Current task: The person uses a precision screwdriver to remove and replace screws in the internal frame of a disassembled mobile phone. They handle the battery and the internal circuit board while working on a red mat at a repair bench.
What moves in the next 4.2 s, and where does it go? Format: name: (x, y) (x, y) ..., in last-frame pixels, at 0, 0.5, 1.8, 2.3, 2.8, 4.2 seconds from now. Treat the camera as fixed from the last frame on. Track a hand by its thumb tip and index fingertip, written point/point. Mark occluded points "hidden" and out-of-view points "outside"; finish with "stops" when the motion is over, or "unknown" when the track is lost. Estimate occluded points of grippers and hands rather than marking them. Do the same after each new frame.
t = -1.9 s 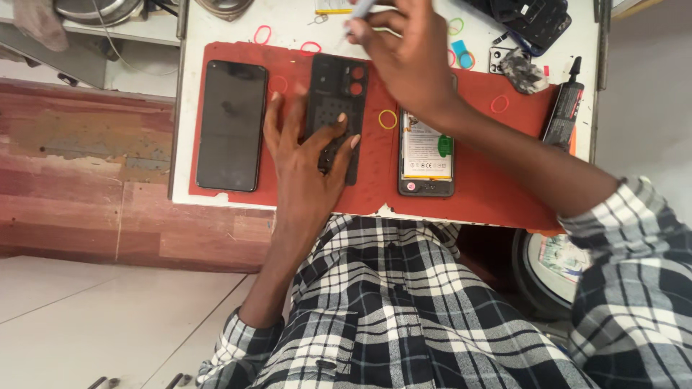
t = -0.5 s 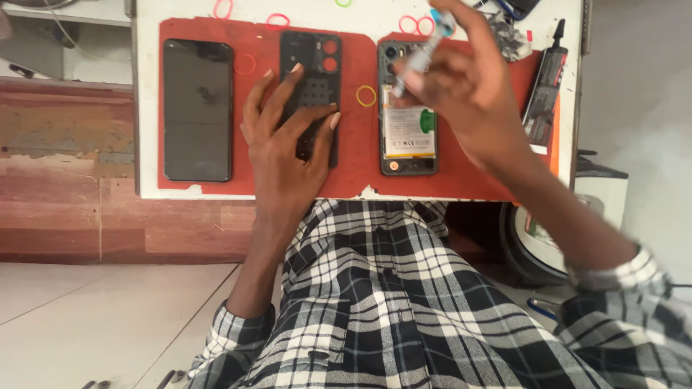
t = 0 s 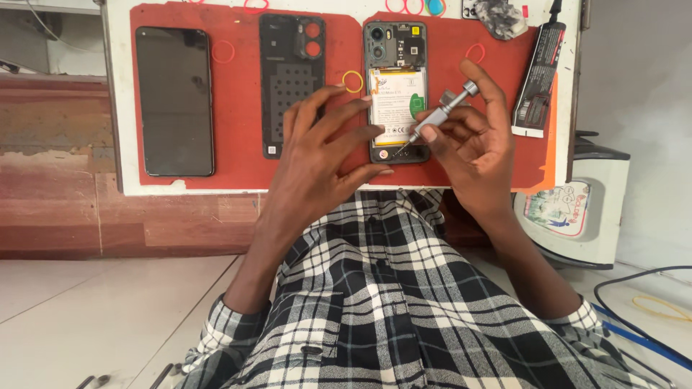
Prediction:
silver precision screwdriver: (437, 117) (438, 123) (439, 122) (439, 122) (421, 150) (422, 149)
left hand: (387, 175)/(377, 139) (387, 176)/(376, 135) (386, 177)/(376, 134) (386, 177)/(377, 142) (382, 174)/(378, 148) (333, 129)/(322, 112)
right hand: (426, 131)/(468, 71) (426, 138)/(468, 78) (427, 134)/(469, 78) (423, 134)/(469, 78) (402, 167)/(409, 143) (429, 164)/(411, 148)

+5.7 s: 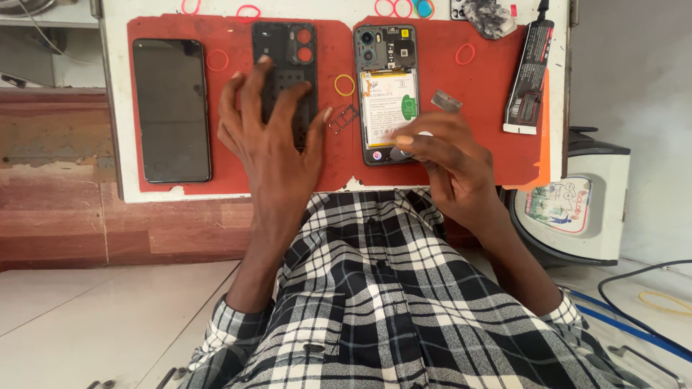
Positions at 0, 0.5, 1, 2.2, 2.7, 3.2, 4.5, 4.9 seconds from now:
silver precision screwdriver: (411, 146) (415, 140) (436, 128) (476, 95) stops
black phone back cover: (284, 90) (284, 90) (284, 90) (275, 76) (339, 87) (336, 91) (316, 71) (305, 70)
left hand: (325, 113)/(305, 92) (320, 114)/(303, 90) (323, 112)/(305, 91) (237, 58)/(258, 45) (302, 64)/(328, 26) (298, 64)/(361, 44) (377, 121)/(371, 47) (376, 112)/(356, 46)
right hand: (417, 152)/(403, 138) (403, 161)/(406, 129) (428, 142)/(470, 88) (466, 80)/(479, 63) outside unknown

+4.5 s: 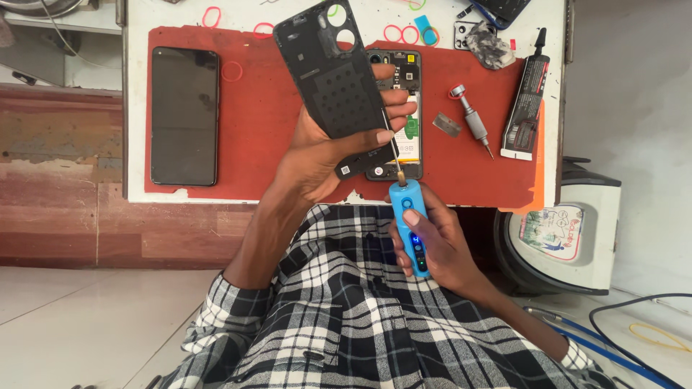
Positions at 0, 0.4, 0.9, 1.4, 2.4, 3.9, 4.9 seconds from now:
black phone back cover: (336, 91) (325, 90) (320, 87) (309, 98) (316, 83) (332, 89) (346, 100)
blue electric glue remover tool: (412, 225) (415, 224) (419, 219) (423, 221) (436, 215) (443, 208) (445, 204)
left hand: (389, 139)/(386, 73) (387, 131)/(372, 71) (387, 132)/(368, 68) (373, 123)/(343, 64) (389, 137)/(383, 95) (367, 119)/(395, 117) (377, 130)/(401, 106)
right hand: (408, 213)/(392, 199) (409, 211)/(396, 205) (413, 207)/(399, 195) (414, 210)/(402, 196) (421, 209)/(413, 194) (425, 214)/(423, 188) (431, 203)/(428, 182)

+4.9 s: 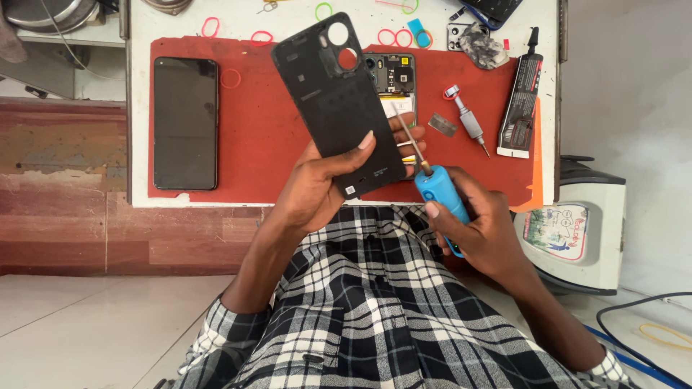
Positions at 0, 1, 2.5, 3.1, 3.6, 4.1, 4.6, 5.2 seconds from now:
black phone back cover: (338, 106) (341, 112) (340, 114) (348, 114) (352, 117) (349, 131) (357, 148) (332, 146)
blue electric glue remover tool: (442, 206) (432, 209) (430, 206) (432, 200) (437, 196) (460, 176) (437, 184) (420, 217)
left hand: (369, 135)/(394, 110) (351, 118)/(397, 110) (350, 119)/(395, 116) (364, 123)/(402, 111) (368, 131)/(404, 109) (376, 146)/(402, 113) (361, 142)/(391, 111) (334, 110)/(365, 73)
right hand: (428, 206)/(425, 185) (417, 210)/(413, 186) (417, 207)/(416, 183) (416, 198)/(413, 174) (420, 198)/(419, 168) (448, 168)/(446, 154) (401, 188)/(418, 158) (402, 217)/(392, 174)

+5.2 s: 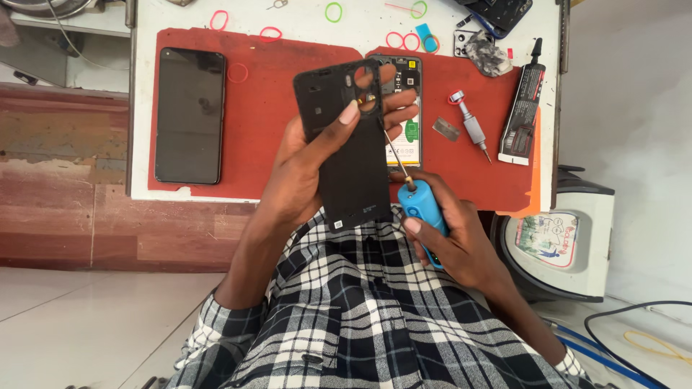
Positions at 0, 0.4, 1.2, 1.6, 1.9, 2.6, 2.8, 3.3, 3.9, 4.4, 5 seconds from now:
black phone back cover: (344, 145) (353, 152) (353, 147) (358, 142) (357, 139) (362, 137) (361, 134) (359, 135) (357, 134) (356, 136) (352, 140)
blue electric glue remover tool: (425, 219) (427, 214) (427, 208) (421, 197) (418, 194) (421, 193) stops
left hand: (349, 109)/(378, 74) (360, 111)/(393, 89) (360, 107)/(393, 87) (367, 105)/(398, 86) (366, 102)/(396, 82) (370, 100)/(398, 78) (369, 102)/(397, 76) (366, 96)/(395, 69) (368, 96)/(393, 67) (369, 106)/(393, 65) (366, 105)/(388, 67)
right hand: (408, 218)/(398, 176) (411, 211)/(403, 174) (412, 204)/(407, 165) (406, 190)/(403, 151) (404, 185)/(402, 146) (404, 183)/(402, 144) (406, 184)/(403, 144) (406, 188)/(406, 148) (400, 191)/(403, 149) (406, 189)/(408, 148) (404, 195)/(405, 154)

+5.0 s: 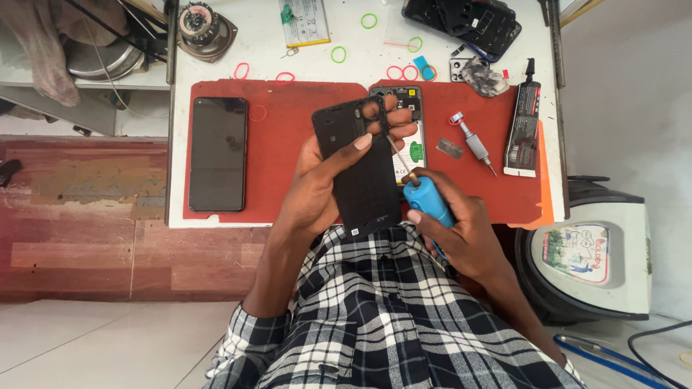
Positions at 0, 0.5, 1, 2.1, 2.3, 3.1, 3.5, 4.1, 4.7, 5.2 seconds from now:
black phone back cover: (358, 166) (360, 168) (358, 166) (360, 171) (361, 172) (361, 173) (365, 175) (363, 178) (372, 182) (382, 190)
blue electric glue remover tool: (430, 212) (426, 216) (426, 217) (426, 212) (426, 211) (428, 212) (436, 210) (443, 208) (443, 208) (449, 202)
left hand: (367, 136)/(386, 103) (367, 137)/(386, 102) (380, 145)/(384, 106) (389, 143)/(389, 116) (389, 143)/(390, 115) (385, 144)/(387, 116) (391, 147)/(393, 121) (390, 149)/(396, 124) (395, 152)/(403, 125) (406, 165)/(413, 135)
right hand: (411, 214)/(411, 176) (408, 215)/(408, 179) (407, 215)/(405, 179) (407, 212)/(409, 175) (407, 209)/(408, 172) (407, 212)/(411, 174) (415, 212)/(419, 173) (421, 212)/(425, 172) (421, 210)/(425, 173) (432, 198)/(437, 160)

